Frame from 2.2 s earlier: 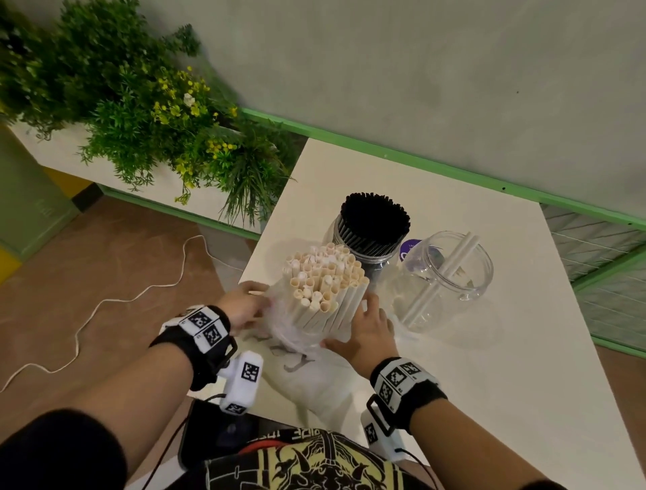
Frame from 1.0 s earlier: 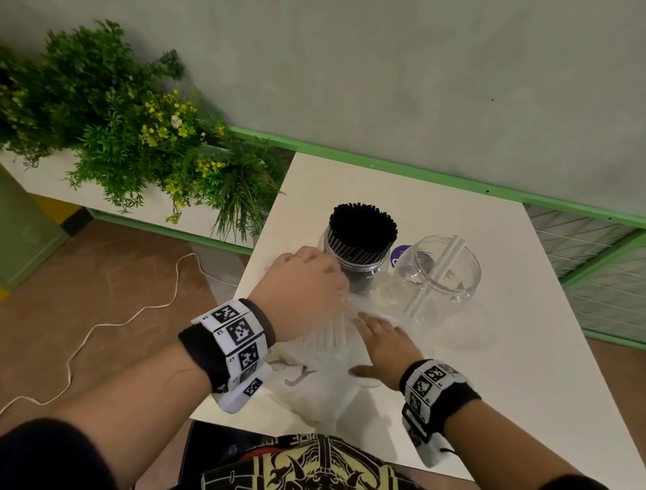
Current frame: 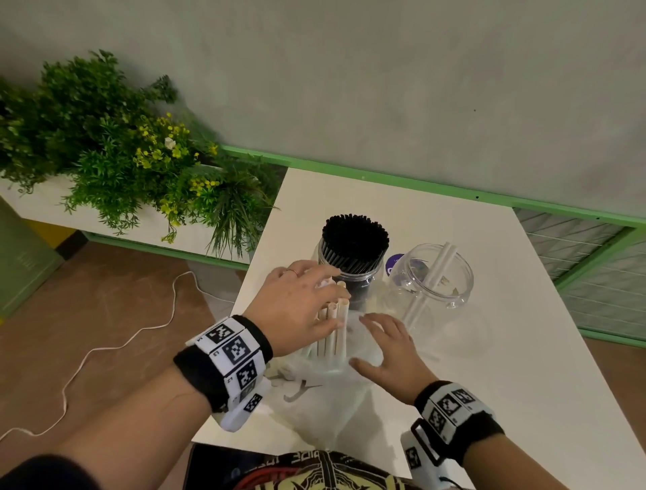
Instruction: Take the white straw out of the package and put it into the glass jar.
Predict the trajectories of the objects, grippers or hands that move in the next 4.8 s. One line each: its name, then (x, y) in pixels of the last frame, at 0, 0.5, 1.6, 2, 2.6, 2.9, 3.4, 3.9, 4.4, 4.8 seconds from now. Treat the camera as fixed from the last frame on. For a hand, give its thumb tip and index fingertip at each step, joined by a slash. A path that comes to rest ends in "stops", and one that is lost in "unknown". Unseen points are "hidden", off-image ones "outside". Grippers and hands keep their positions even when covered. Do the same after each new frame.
large bundle of white straws: (329, 325) (321, 321) (318, 334) (316, 344) (318, 344) (318, 343) (321, 338) (324, 335) (331, 331) (337, 335)
clear plastic bag: (328, 382) (362, 354) stops
handful of white straws: hidden hidden (351, 319) (355, 321) (354, 324) (351, 320) (369, 302) (491, 213) (473, 244) (435, 271)
left hand: (342, 321)/(348, 296) (321, 328)/(323, 267) (345, 320)/(340, 295) (339, 309)/(335, 303) (337, 308)/(333, 305) (337, 308)/(334, 306) (336, 304)/(335, 302) (340, 298)/(339, 300) (345, 296)/(343, 298) (347, 300)/(344, 301)
right hand: (350, 362)/(358, 316) (311, 335)/(319, 281) (326, 332)/(336, 304) (336, 318)/(339, 298) (347, 308)/(342, 289) (348, 304)/(344, 276) (382, 259)/(377, 239) (551, 153)/(575, 129) (504, 200)/(515, 180) (457, 242)/(457, 231)

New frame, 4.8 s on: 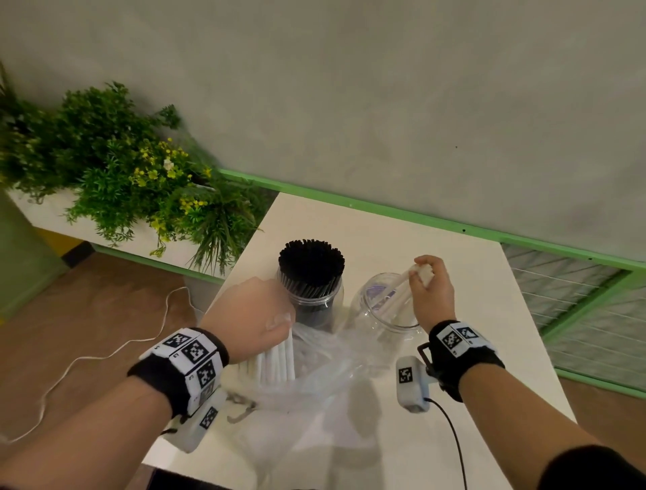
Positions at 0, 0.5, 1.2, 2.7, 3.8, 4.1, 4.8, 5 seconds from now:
large bundle of white straws: (275, 359) (274, 359) (274, 360) (268, 368) (252, 358) stops
handful of white straws: (394, 301) (391, 298) (389, 295) (385, 313) (385, 313) hidden hidden hidden
handful of white straws: hidden hidden hidden hidden (395, 250) (415, 263) (402, 294) (384, 309)
left hand: (287, 323)/(288, 325) (285, 325)/(286, 327) (287, 324)/(288, 325) (295, 334)/(298, 312) (275, 322)/(278, 326) stops
right hand: (415, 273)/(414, 262) (403, 270)/(411, 239) (388, 264)/(392, 254) (270, 357)/(289, 295) (421, 203)/(441, 185) (439, 212)/(456, 195) (401, 272)/(418, 248) (410, 270)/(416, 240)

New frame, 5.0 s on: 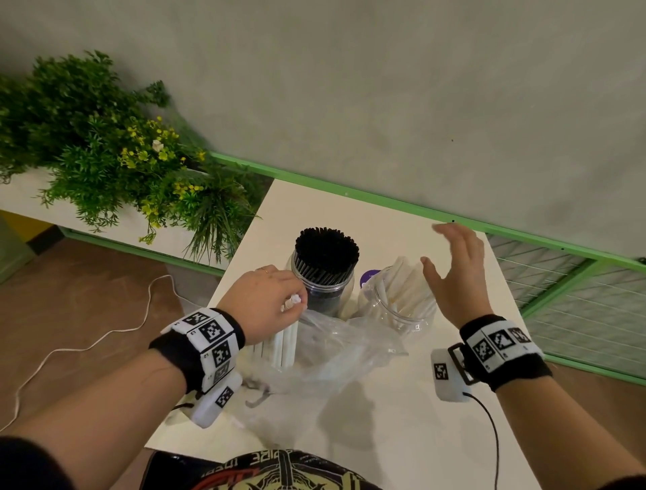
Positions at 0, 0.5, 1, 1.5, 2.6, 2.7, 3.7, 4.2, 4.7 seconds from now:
large bundle of white straws: (279, 341) (281, 343) (280, 343) (280, 343) (281, 340) (280, 341) (280, 341) (274, 347) (265, 339)
clear plastic bag: (323, 359) (323, 359) (323, 359) (323, 359) (323, 359) (323, 359) (323, 359) (298, 380) (308, 371)
left hand: (300, 304)/(303, 308) (303, 304)/(304, 308) (301, 305)/(303, 309) (304, 306)/(303, 310) (302, 302)/(303, 307) (301, 302)/(302, 307) (304, 305)/(302, 306) (285, 330)/(291, 308) (283, 330)/(289, 303)
right hand: (427, 258)/(434, 230) (386, 287)/(375, 282) (430, 270)/(426, 263) (428, 267)/(433, 264) (386, 264)/(395, 258) (398, 256)/(406, 250) (348, 312)/(339, 308) (321, 406)/(320, 352) (274, 351)/(282, 312)

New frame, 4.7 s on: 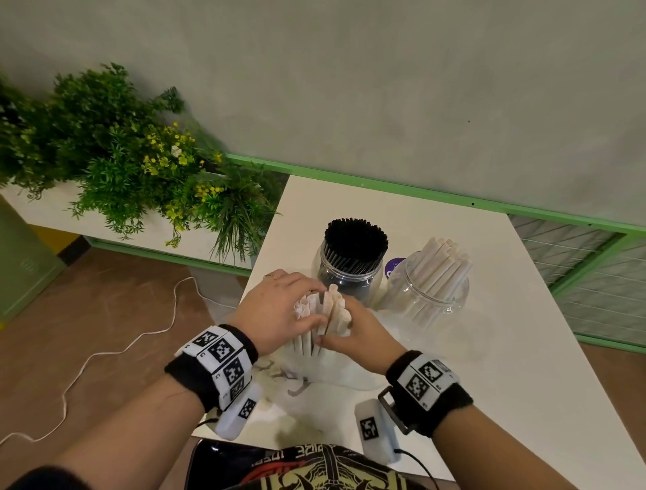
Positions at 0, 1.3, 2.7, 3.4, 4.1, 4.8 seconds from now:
large bundle of white straws: (308, 328) (315, 331) (329, 332) stops
handful of white straws: (334, 317) (385, 272) (430, 272) (439, 277) hidden hidden
left hand: (326, 319)/(326, 293) (328, 297)/(326, 297) (339, 298)/(333, 296) stops
right hand: (315, 340)/(318, 302) (393, 232)/(417, 206) (431, 251)/(438, 231) (433, 264)/(441, 243) (467, 277)/(469, 273) (431, 260)/(422, 249)

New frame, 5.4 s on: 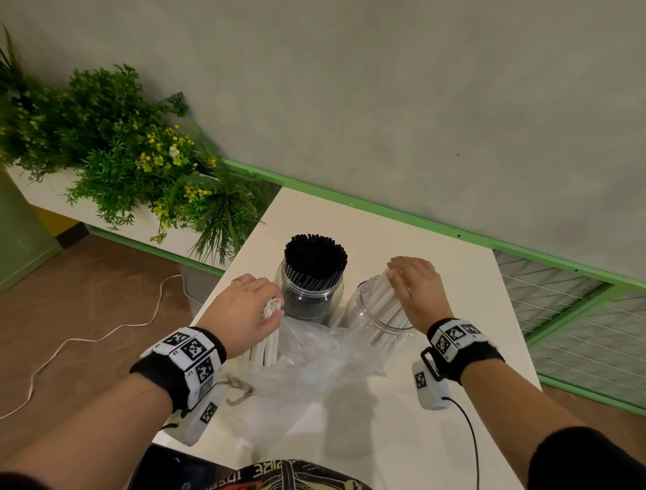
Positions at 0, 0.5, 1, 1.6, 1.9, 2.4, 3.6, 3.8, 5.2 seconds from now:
large bundle of white straws: (264, 345) (266, 345) (265, 343) (265, 344) (265, 344) (262, 339) (256, 335) (257, 336) (249, 340)
left hand: (279, 311)/(278, 308) (280, 311)/(280, 309) (279, 311)/(279, 309) (278, 312)/(278, 309) (278, 311)/(279, 308) (280, 319)/(277, 298) (270, 310)/(273, 304) (270, 310)/(274, 307) (263, 312)/(268, 314)
right hand: (391, 272)/(389, 267) (369, 283)/(377, 265) (377, 273)/(386, 252) (385, 262)/(387, 252) (390, 266)/(393, 249) (284, 332)/(288, 295) (276, 310)/(290, 268) (278, 311)/(282, 272) (313, 286)/(307, 275)

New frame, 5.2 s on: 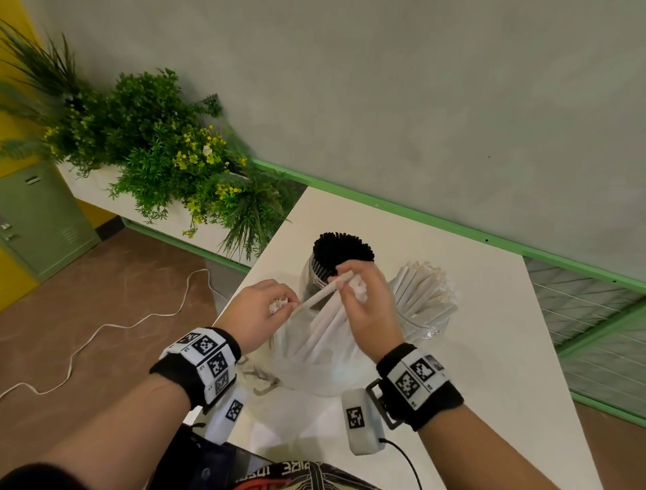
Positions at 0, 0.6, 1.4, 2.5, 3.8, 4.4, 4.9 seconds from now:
large bundle of white straws: (279, 331) (291, 335) (295, 338) stops
handful of white straws: (328, 317) (462, 255) (434, 282) (411, 297) hidden hidden hidden
left hand: (293, 305)/(297, 307) (306, 299)/(307, 304) (307, 305)/(311, 307) (302, 307)/(307, 310) stops
right hand: (342, 283)/(337, 271) (516, 208)/(533, 190) (450, 248)/(448, 232) (423, 299)/(432, 260) (408, 267)/(406, 259) (441, 307)/(447, 270) (442, 266)/(432, 260)

